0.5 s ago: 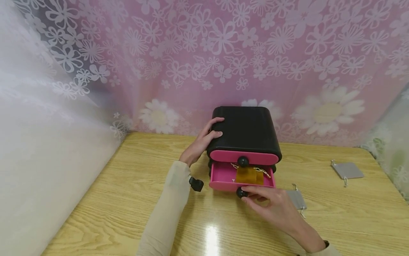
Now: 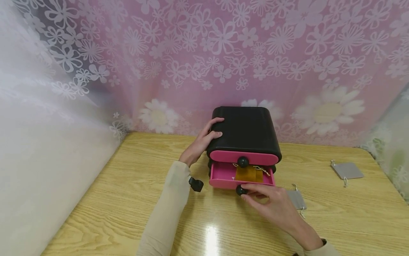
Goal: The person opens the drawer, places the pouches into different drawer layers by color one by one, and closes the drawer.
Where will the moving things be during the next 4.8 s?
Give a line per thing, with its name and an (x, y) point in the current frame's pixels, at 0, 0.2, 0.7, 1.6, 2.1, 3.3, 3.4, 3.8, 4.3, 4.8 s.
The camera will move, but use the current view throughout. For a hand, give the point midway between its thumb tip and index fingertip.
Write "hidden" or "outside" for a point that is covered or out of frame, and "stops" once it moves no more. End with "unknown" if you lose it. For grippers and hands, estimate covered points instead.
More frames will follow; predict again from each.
pink drawer with black knob: (242, 178) (242, 178) (242, 177) (242, 175) (242, 174) (242, 172) stops
right hand: (246, 194) (246, 193) (246, 191) (246, 186) (247, 184) (247, 177) (247, 176) (247, 174) (247, 175) (250, 177)

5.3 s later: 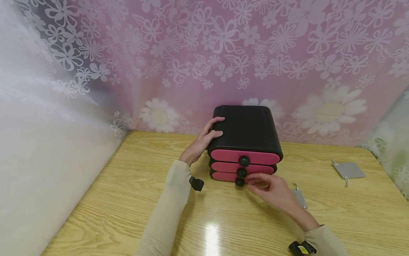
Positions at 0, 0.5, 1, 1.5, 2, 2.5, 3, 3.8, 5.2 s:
pink drawer with black knob: (241, 178) (241, 178) (241, 177) (241, 180) (241, 182) (241, 182) (241, 183) (241, 188) (241, 191)
right hand: (251, 183) (248, 185) (246, 184) (246, 186) (245, 192) (243, 192) (243, 195) (243, 205) (258, 213)

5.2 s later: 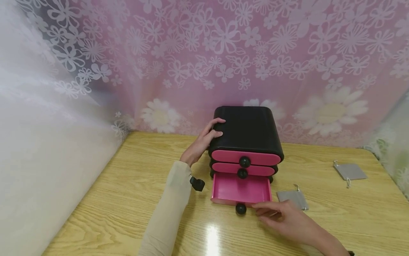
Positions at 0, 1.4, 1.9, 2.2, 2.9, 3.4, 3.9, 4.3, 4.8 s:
gray drawstring pouch: (292, 198) (292, 198) (291, 201) (292, 201) (290, 202) (291, 202) (290, 197) (283, 195) (266, 190)
right hand: (259, 214) (298, 198) (297, 204) (297, 203) (297, 204) (299, 204) (299, 201) (292, 200) (276, 196)

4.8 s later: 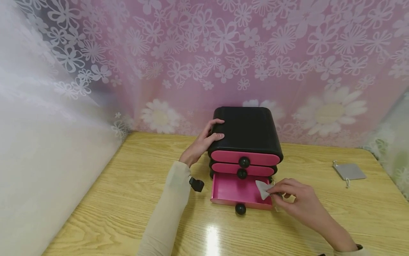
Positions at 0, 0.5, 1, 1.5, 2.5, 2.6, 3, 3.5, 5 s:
gray drawstring pouch: (265, 190) (253, 187) (248, 187) (247, 187) (240, 189) stops
right hand: (275, 196) (262, 193) (257, 191) (254, 192) (253, 193) (255, 192) (268, 186) (288, 181) (343, 163)

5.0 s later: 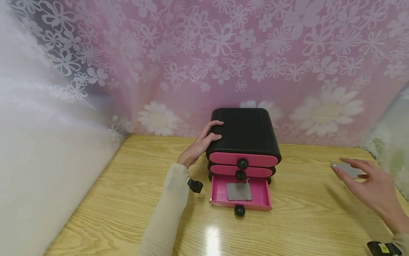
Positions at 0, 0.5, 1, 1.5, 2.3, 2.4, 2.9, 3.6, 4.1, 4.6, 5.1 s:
gray drawstring pouch: (349, 171) (349, 171) (349, 171) (347, 171) (343, 172) (342, 172) (337, 174) (334, 177) (330, 177) (321, 176) (314, 178)
right hand: (341, 163) (346, 163) (350, 165) (350, 167) (348, 169) (347, 169) (341, 172) (339, 176) (336, 177) (327, 177) (322, 180)

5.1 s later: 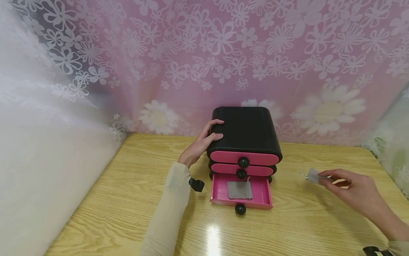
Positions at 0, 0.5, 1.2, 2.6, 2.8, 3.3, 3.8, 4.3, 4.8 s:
gray drawstring pouch: (315, 176) (306, 182) (288, 188) (254, 187) (250, 187) (247, 187) (246, 187) stops
right hand: (323, 179) (315, 187) (296, 195) (263, 193) (259, 193) (255, 192) (254, 192) (257, 195) (263, 206)

